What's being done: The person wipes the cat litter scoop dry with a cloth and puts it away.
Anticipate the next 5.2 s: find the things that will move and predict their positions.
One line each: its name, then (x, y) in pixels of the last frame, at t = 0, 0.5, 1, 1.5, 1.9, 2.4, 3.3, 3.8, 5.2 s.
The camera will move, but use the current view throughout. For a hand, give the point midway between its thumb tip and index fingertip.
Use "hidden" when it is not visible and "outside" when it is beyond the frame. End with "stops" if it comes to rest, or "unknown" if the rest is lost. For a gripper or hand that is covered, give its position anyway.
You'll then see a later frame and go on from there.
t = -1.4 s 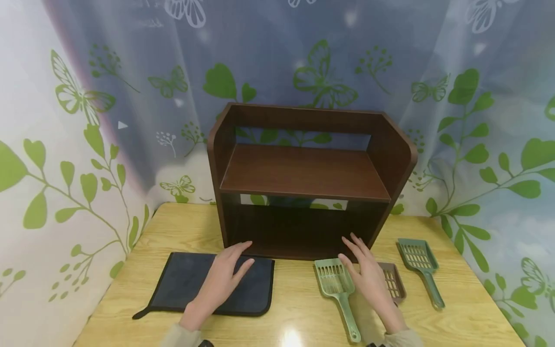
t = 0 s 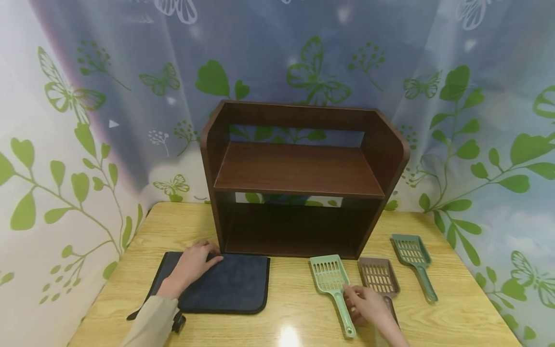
dark blue cloth: (212, 282) (211, 282) (218, 275) (211, 273) (219, 274) (230, 264) (234, 251) (243, 246) (241, 256)
light green litter scoop: (332, 284) (335, 283) (336, 277) (331, 271) (327, 267) (321, 264) (296, 264) (293, 264) (290, 266)
left hand: (224, 252) (224, 254) (219, 244) (218, 237) (223, 234) (227, 228) (267, 229) (295, 246) (283, 239)
right hand: (341, 284) (339, 283) (344, 280) (339, 276) (338, 271) (332, 269) (308, 268) (300, 266) (296, 269)

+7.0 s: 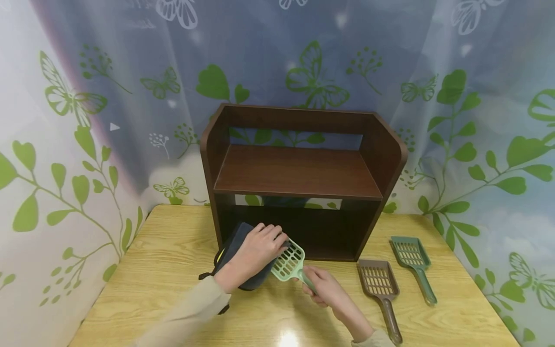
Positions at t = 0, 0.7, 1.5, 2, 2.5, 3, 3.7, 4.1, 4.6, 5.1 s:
dark blue cloth: (245, 254) (255, 259) (248, 261) (238, 258) (241, 270) (257, 279) (255, 271) (258, 273) (257, 269) (254, 263)
light green litter scoop: (292, 265) (293, 263) (295, 265) (301, 265) (305, 261) (299, 255) (290, 264) (299, 254) (297, 260) (294, 268)
left hand: (287, 238) (300, 251) (289, 269) (278, 257) (271, 241) (272, 232) (278, 221) (276, 225) (275, 223) (285, 228)
right hand: (298, 268) (299, 265) (302, 266) (309, 268) (314, 268) (309, 263) (301, 271) (309, 262) (309, 263) (307, 269)

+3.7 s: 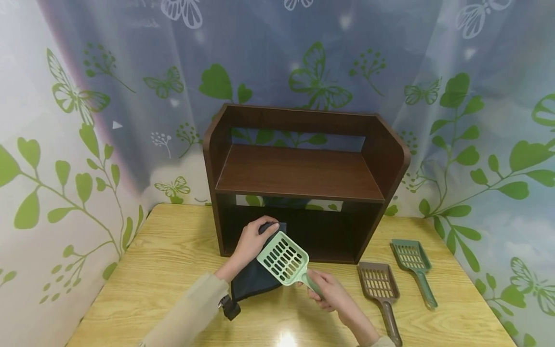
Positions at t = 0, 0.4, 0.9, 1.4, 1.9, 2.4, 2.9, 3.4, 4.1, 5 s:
dark blue cloth: (256, 272) (259, 273) (257, 270) (254, 263) (261, 255) (262, 250) (251, 264) (255, 264) (270, 266) (289, 285)
light green litter scoop: (290, 265) (300, 255) (298, 261) (294, 269) (289, 275) (284, 278) (297, 271) (309, 252) (302, 248) (314, 234)
left hand: (279, 222) (277, 226) (277, 223) (287, 229) (300, 246) (305, 253) (286, 238) (279, 223) (277, 214) (292, 231)
right hand: (302, 272) (310, 264) (310, 265) (308, 271) (305, 275) (302, 276) (312, 271) (318, 259) (309, 259) (311, 244)

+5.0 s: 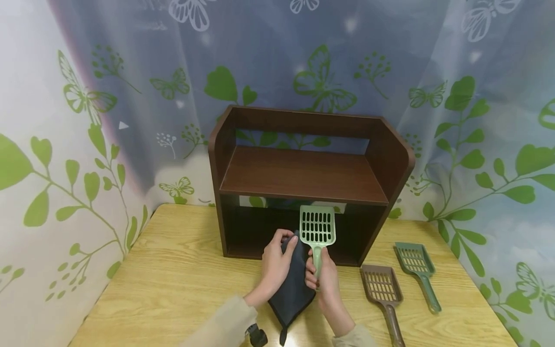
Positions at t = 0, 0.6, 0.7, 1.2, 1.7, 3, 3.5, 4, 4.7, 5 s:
dark blue cloth: (292, 286) (283, 276) (281, 275) (267, 271) (258, 273) (247, 268) (238, 269) stops
light green litter scoop: (317, 235) (307, 244) (307, 245) (304, 254) (299, 269) (299, 202) (284, 168) (272, 158) (261, 159) (260, 161)
left hand: (295, 232) (284, 222) (283, 221) (281, 222) (283, 228) (278, 238) (269, 240) stops
right hand: (314, 245) (308, 255) (309, 257) (313, 265) (312, 279) (316, 214) (291, 179) (270, 171) (258, 169) (260, 169)

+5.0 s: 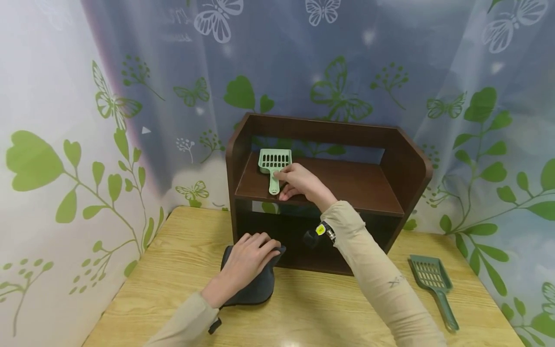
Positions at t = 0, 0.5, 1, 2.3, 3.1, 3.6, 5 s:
dark blue cloth: (251, 276) (251, 277) (256, 277) (262, 278) (265, 278) stops
brown litter scoop: (399, 307) (399, 307) (399, 307) (399, 307) (399, 307) (399, 307) (381, 300)
left hand: (280, 246) (281, 247) (285, 246) (289, 247) (289, 245) stops
right hand: (274, 174) (281, 174) (308, 174) (386, 233) (411, 283) (412, 311) (379, 307)

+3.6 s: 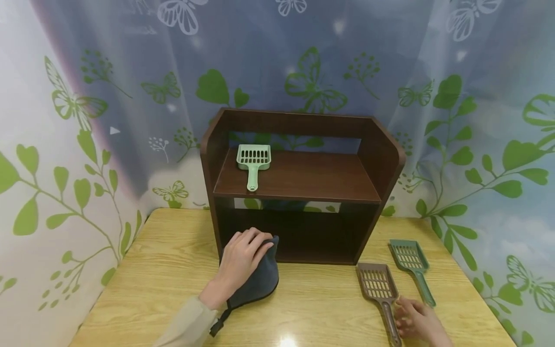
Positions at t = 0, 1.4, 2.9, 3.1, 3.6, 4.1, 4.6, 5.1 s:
dark blue cloth: (253, 276) (252, 273) (262, 251) (266, 251) (267, 249) (258, 250) (263, 249) (272, 245)
brown litter scoop: (380, 293) (358, 287) (303, 257) (305, 256) (303, 254) (300, 258) (302, 257) (311, 253)
left hand: (273, 238) (272, 237) (306, 249) (306, 252) (305, 251) (294, 240) (300, 245) (303, 256)
right hand: (392, 294) (361, 292) (307, 266) (309, 264) (307, 263) (305, 266) (305, 265) (314, 261)

